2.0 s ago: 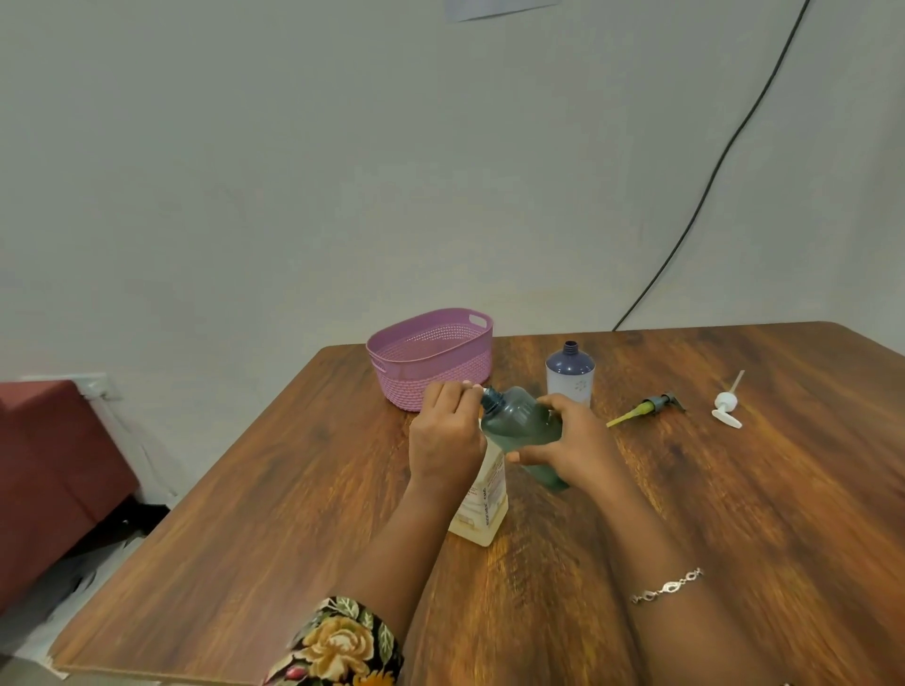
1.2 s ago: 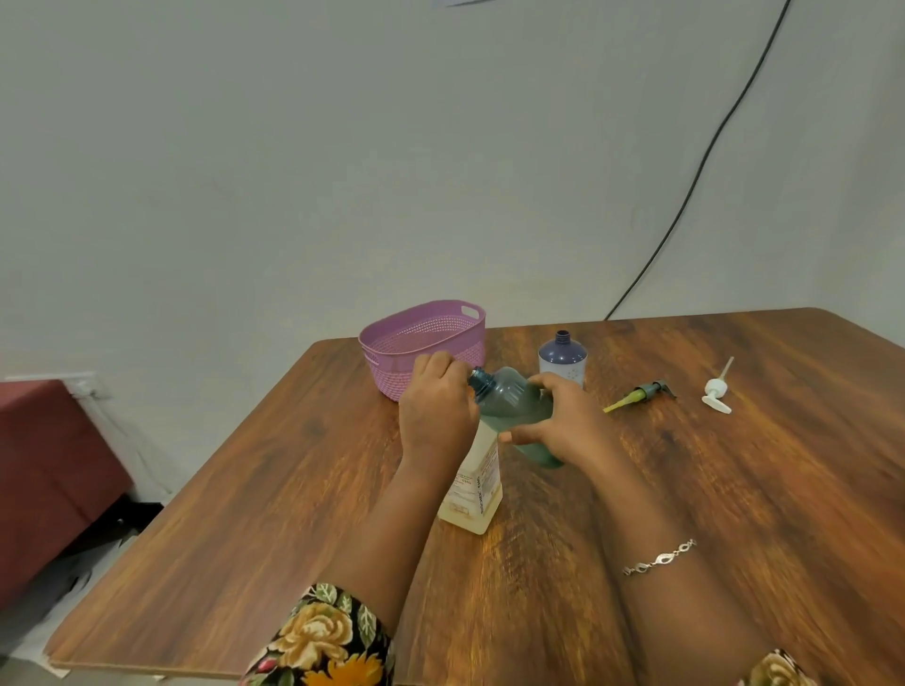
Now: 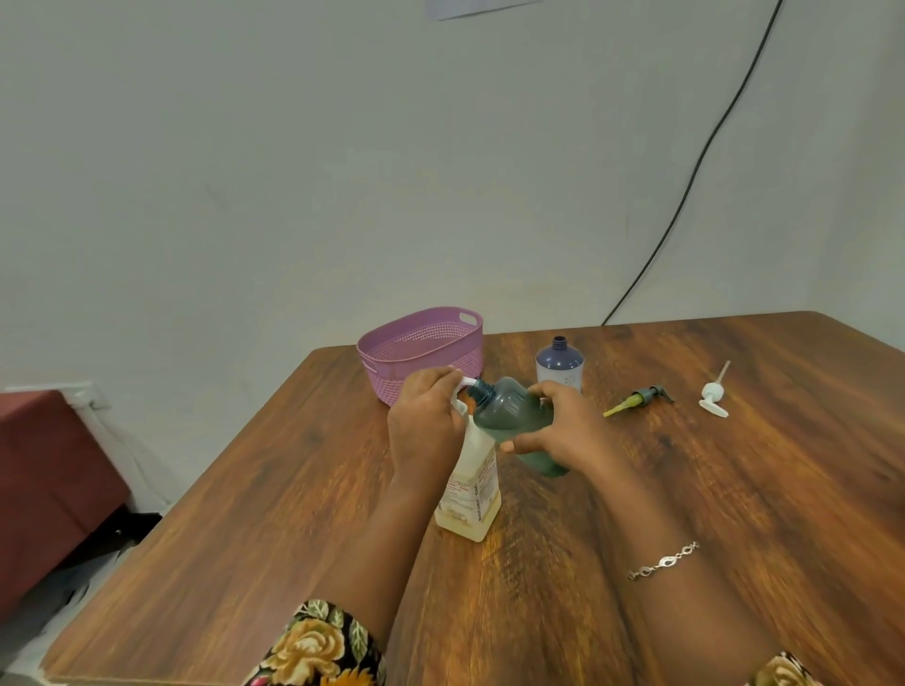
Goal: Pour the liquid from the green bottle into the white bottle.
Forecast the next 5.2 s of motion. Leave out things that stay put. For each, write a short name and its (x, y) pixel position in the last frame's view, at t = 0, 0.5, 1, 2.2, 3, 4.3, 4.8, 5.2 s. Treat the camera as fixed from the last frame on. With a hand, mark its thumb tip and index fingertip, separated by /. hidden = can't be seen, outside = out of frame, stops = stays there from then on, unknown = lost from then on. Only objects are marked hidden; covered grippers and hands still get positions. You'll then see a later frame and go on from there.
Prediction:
left hand: (451, 390)/(463, 384) (444, 447)/(458, 391) (448, 411)/(458, 351) (472, 427)/(461, 359) (524, 460)/(466, 351) (513, 456)/(468, 358) (521, 474)/(465, 358) (519, 456)/(466, 352)

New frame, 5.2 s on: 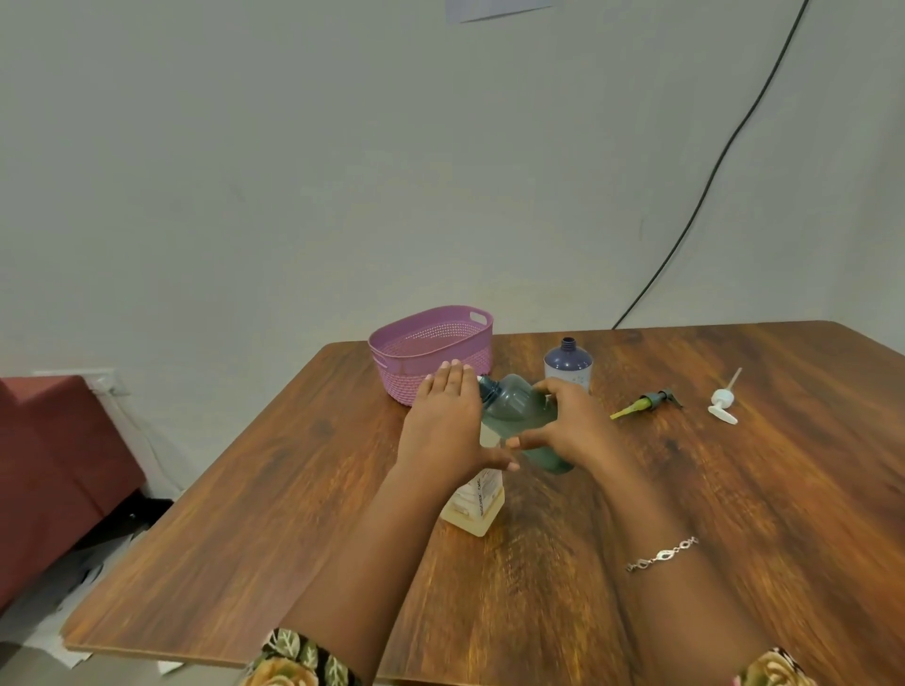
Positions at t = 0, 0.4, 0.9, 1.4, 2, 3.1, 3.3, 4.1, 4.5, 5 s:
left hand: (523, 451)/(474, 348) (516, 437)/(475, 348) (508, 452)/(480, 353) (503, 453)/(475, 354) (511, 457)/(472, 351) (498, 420)/(467, 340) (493, 434)/(470, 347) (493, 450)/(471, 355) (482, 442)/(468, 352) (488, 438)/(466, 353)

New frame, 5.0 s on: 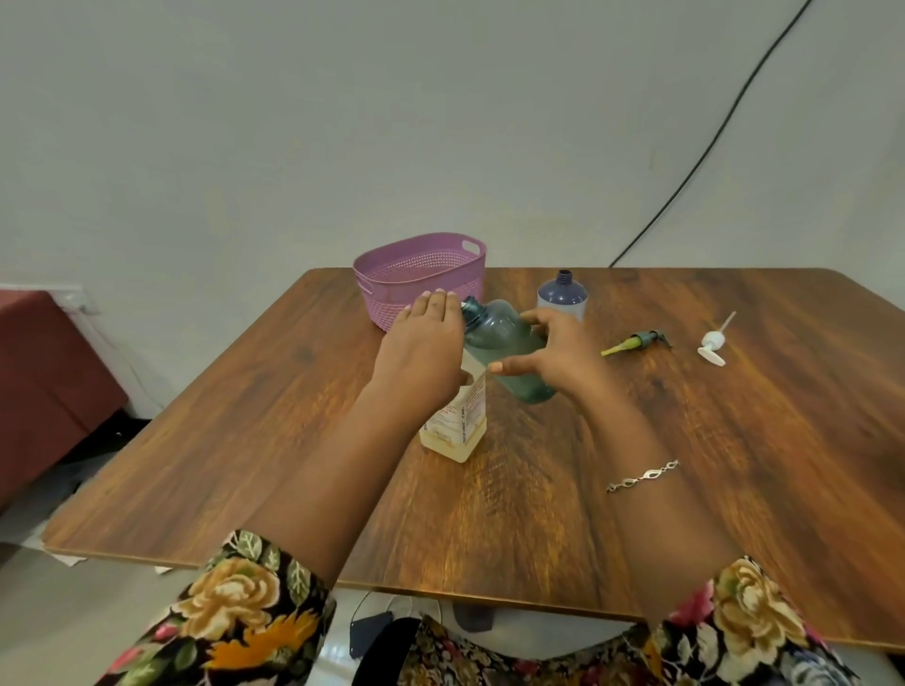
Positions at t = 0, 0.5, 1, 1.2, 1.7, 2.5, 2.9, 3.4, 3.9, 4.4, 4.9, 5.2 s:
left hand: (476, 367)/(456, 276) (473, 352)/(458, 282) (439, 332)/(456, 264) (442, 346)/(455, 275) (437, 344)/(455, 274) (436, 341)/(459, 268) (439, 335)/(468, 283) (441, 322)/(462, 293) (437, 325)/(463, 295) (447, 314)/(467, 274) (437, 323)/(458, 285) (438, 332)/(462, 294)

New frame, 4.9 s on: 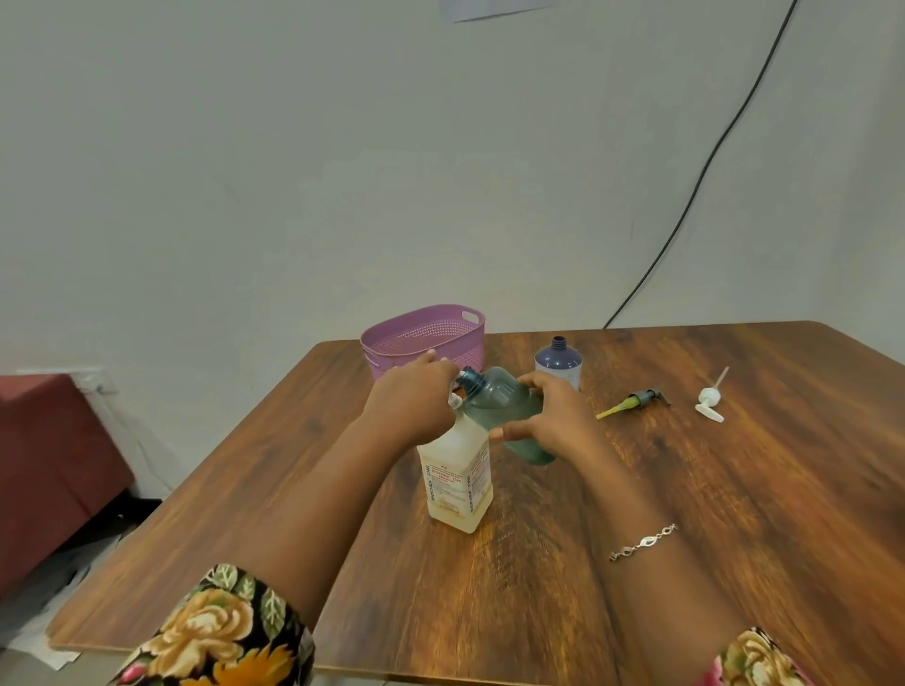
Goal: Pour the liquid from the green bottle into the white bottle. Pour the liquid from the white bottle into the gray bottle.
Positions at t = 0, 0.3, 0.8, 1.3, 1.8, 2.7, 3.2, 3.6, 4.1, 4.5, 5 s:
dark green translucent bottle: (508, 407) (507, 414) (506, 416) (507, 412) (506, 409) (506, 410) (506, 413) (513, 418) (533, 438) (590, 450) (681, 460)
left hand: (440, 395)/(459, 358) (442, 404)/(462, 366) (446, 400)/(462, 373) (448, 391)/(465, 358) (445, 390)/(463, 364) (434, 391)/(466, 362) (446, 398)/(463, 355) (452, 403)/(445, 334) (504, 451)/(479, 399) (560, 458)/(543, 409) (655, 457)/(646, 412)
right hand: (486, 430)/(510, 378) (487, 438)/(511, 388) (487, 438)/(509, 387) (487, 433)/(510, 384) (486, 432)/(510, 382) (485, 431)/(512, 383) (487, 432)/(513, 383) (492, 436)/(518, 390) (515, 454)/(537, 409) (572, 470)/(593, 423) (665, 475)/(683, 431)

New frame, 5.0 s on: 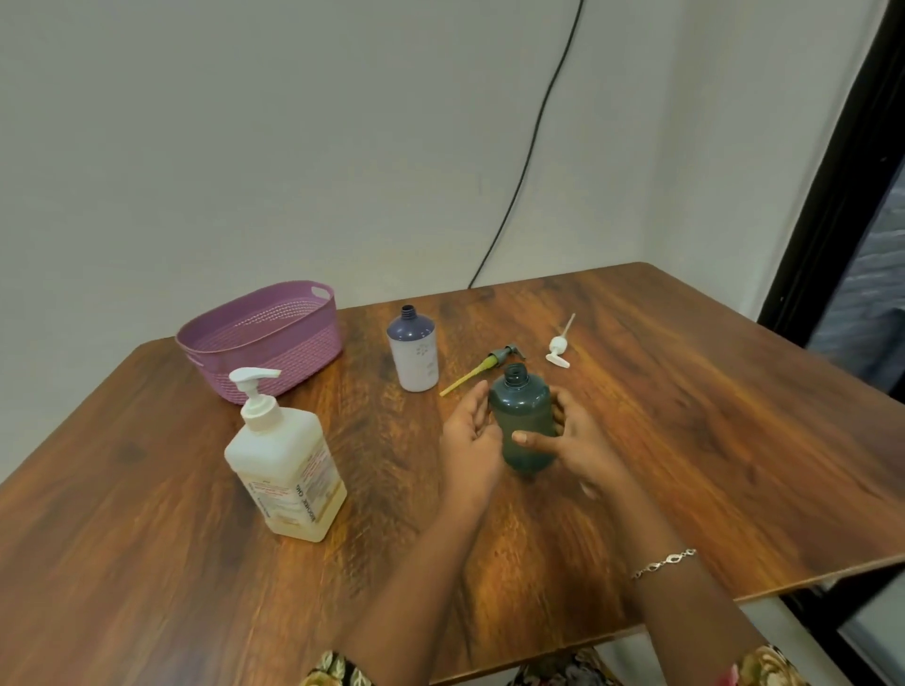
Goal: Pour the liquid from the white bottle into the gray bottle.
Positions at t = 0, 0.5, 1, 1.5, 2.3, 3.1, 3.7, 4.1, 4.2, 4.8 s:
dark green translucent bottle: (523, 419) (551, 417) (555, 422) stops
gray bottle with purple top: (413, 349) (413, 349) (413, 349) (413, 349) (413, 349) (412, 334) (419, 343) (412, 378) (409, 390) (374, 440)
left hand: (495, 424)/(486, 378) (522, 425)/(518, 378) (527, 444)/(522, 389) (505, 451)/(496, 394) (417, 371)/(384, 345) (429, 342)/(403, 322) (442, 352)/(388, 326) (455, 383)/(391, 347) (452, 394)/(384, 357) (429, 445)/(356, 396)
right hand: (508, 439)/(524, 390) (538, 437)/(552, 393) (542, 443)/(557, 393) (556, 430)/(590, 370) (426, 401)/(454, 354) (408, 356)/(418, 329) (420, 373)/(431, 328) (417, 409)/(423, 355) (417, 423)/(420, 364) (369, 497)/(376, 405)

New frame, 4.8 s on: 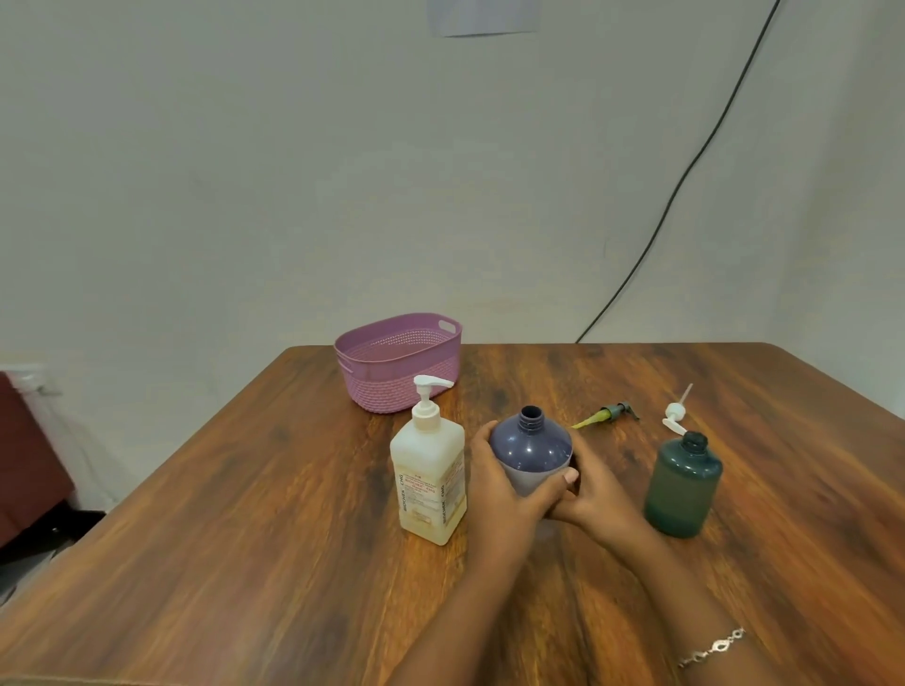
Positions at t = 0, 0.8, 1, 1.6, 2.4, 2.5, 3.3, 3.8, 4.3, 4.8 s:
gray bottle with purple top: (532, 457) (495, 435) (489, 430) (488, 426) (484, 418) (483, 418) (482, 420) (482, 420) (483, 419) (487, 436)
left hand: (585, 471)/(513, 416) (420, 425)/(427, 376) (422, 426)/(431, 379) (428, 426)/(438, 388) (427, 392)/(432, 341) (424, 398)/(427, 343) (419, 409)/(433, 359) (418, 405)/(432, 353) (424, 414)/(438, 348) (451, 413)/(415, 345)
right hand: (522, 507)/(529, 428) (472, 465)/(492, 396) (469, 461)/(490, 387) (469, 457)/(490, 382) (465, 452)/(493, 376) (466, 454)/(491, 375) (471, 452)/(492, 379) (470, 453)/(492, 381) (472, 453)/(491, 383) (460, 461)/(483, 395)

